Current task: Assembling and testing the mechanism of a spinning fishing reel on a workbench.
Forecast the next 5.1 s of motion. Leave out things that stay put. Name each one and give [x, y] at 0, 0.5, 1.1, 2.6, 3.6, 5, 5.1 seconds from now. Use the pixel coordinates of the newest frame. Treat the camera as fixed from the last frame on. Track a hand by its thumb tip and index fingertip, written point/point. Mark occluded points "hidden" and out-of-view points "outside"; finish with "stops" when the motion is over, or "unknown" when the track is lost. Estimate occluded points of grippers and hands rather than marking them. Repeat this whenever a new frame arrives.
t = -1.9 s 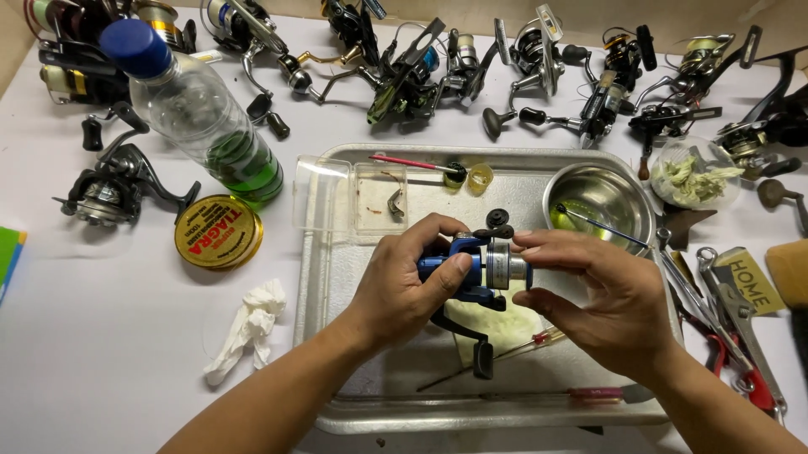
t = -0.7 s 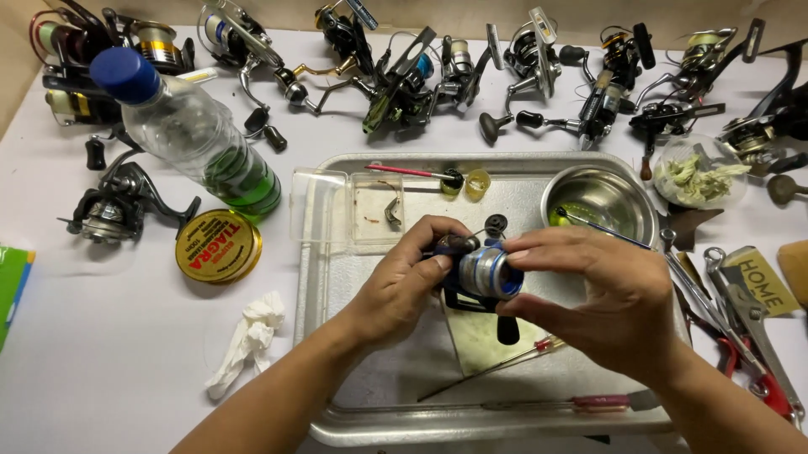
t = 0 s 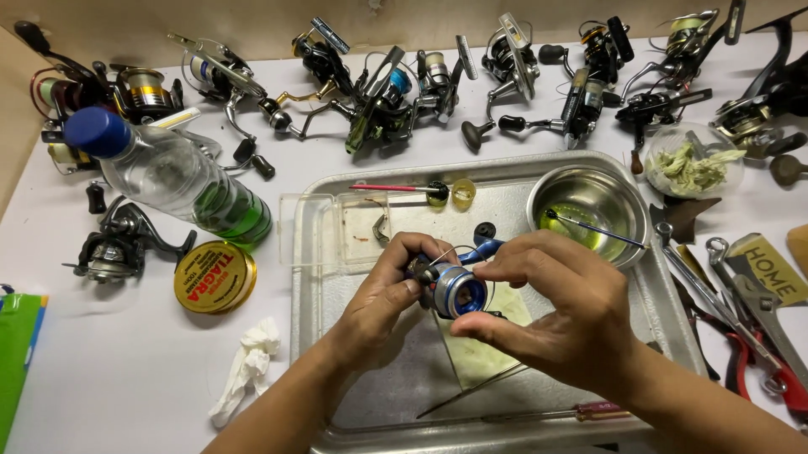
blue and silver spinning reel: [448, 285] [454, 279] [390, 246] [443, 291] stops
black drag knob: [485, 232] [485, 232] [485, 240] [504, 292] stops
left hand: [420, 284]/[442, 261] [424, 276]/[441, 252] [337, 230]/[396, 224] [473, 311]/[451, 279] [482, 320]/[451, 279] [481, 328]/[449, 272] [486, 330]/[450, 275]
right hand: [453, 329]/[483, 274] [473, 306]/[512, 282] [502, 240]/[501, 233] [514, 303]/[501, 277] [518, 305]/[513, 284] stops

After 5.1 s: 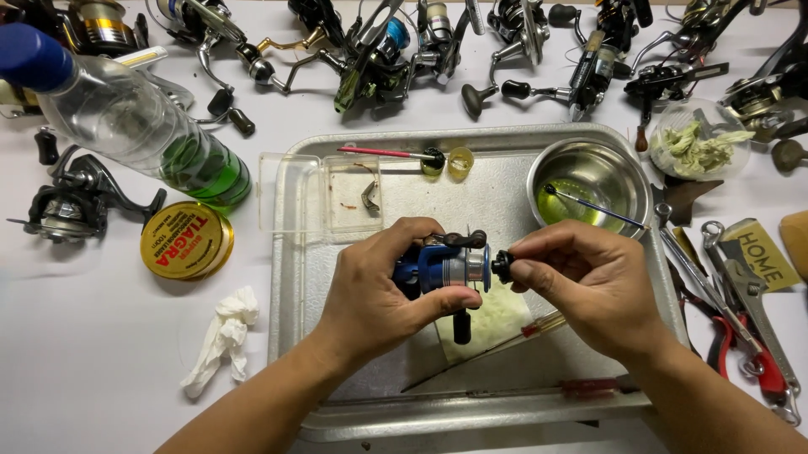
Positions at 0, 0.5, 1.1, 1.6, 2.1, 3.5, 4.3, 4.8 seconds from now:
blue and silver spinning reel: [439, 267] [440, 269] [445, 277] [444, 278] [447, 290] [443, 280] [440, 285] [443, 288]
black drag knob: [502, 266] [497, 265] [502, 273] [505, 275] [518, 283] [500, 281] [503, 289] [504, 292]
left hand: [479, 305]/[443, 246] [475, 304]/[450, 245] [484, 320]/[449, 257] [475, 313]/[445, 263] [478, 336]/[447, 261] [467, 301]/[439, 268] [467, 328]/[463, 262] [468, 333]/[462, 266]
right hand: [515, 274]/[513, 255] [506, 273]/[505, 254] [500, 289]/[507, 269] [516, 287]/[512, 261] [525, 269]/[537, 305] [508, 298]/[508, 271] [513, 304]/[514, 276] [512, 309]/[512, 281]

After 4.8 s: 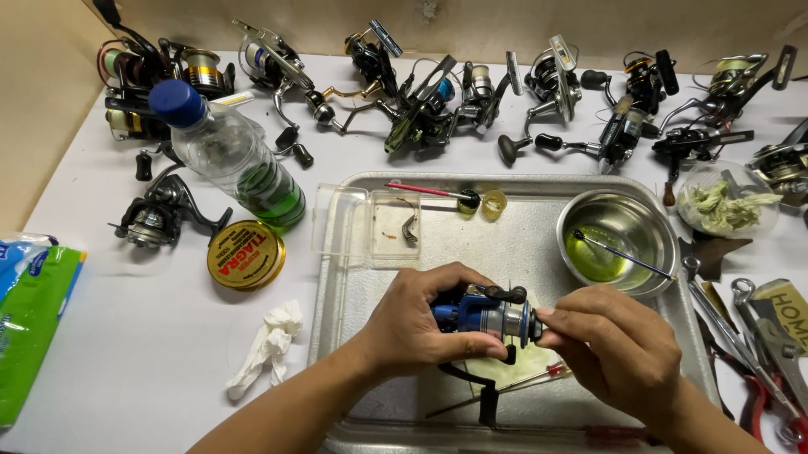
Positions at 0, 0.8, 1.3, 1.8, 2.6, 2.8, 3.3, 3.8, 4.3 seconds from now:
left hand: [501, 359]/[496, 298] [502, 341]/[490, 303] [502, 354]/[491, 304] [499, 325]/[483, 304] [508, 342]/[494, 307] [513, 350]/[496, 308] [511, 351]/[498, 310] [502, 336]/[493, 307] [501, 318]/[491, 298]
right hand: [543, 341]/[543, 316] [540, 333]/[542, 309] [539, 338]/[541, 317] [542, 328]/[541, 303] [540, 343]/[549, 318] [540, 310]/[555, 347] [549, 329]/[550, 338] [538, 341]/[537, 317] [536, 329]/[531, 299]

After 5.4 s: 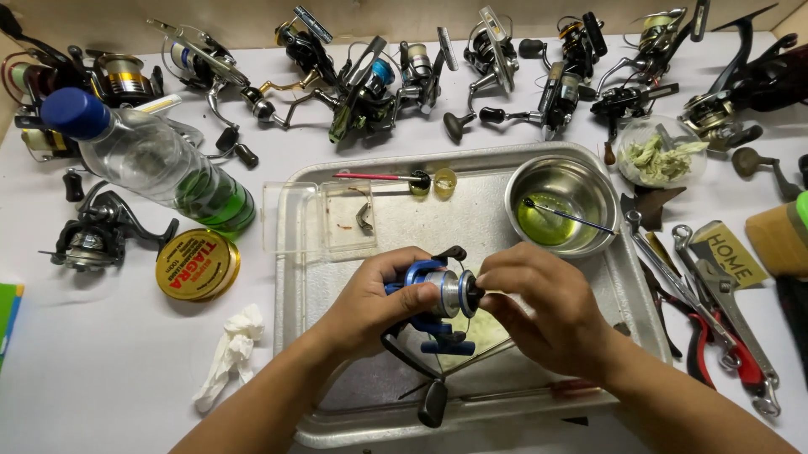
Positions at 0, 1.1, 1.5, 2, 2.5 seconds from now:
blue and silver spinning reel: [429, 295] [455, 250] [477, 238] [470, 244] [458, 258]
black drag knob: [473, 294] [463, 205] [490, 191] [470, 205] [453, 220]
left hand: [436, 290]/[444, 282] [381, 233]/[375, 228] [444, 303]/[439, 299] [460, 352]/[438, 343] [451, 360]/[423, 352]
right hand: [482, 301]/[483, 285] [500, 313]/[485, 329] [516, 286]/[502, 301] [515, 293]/[502, 310] [505, 304]/[497, 326]

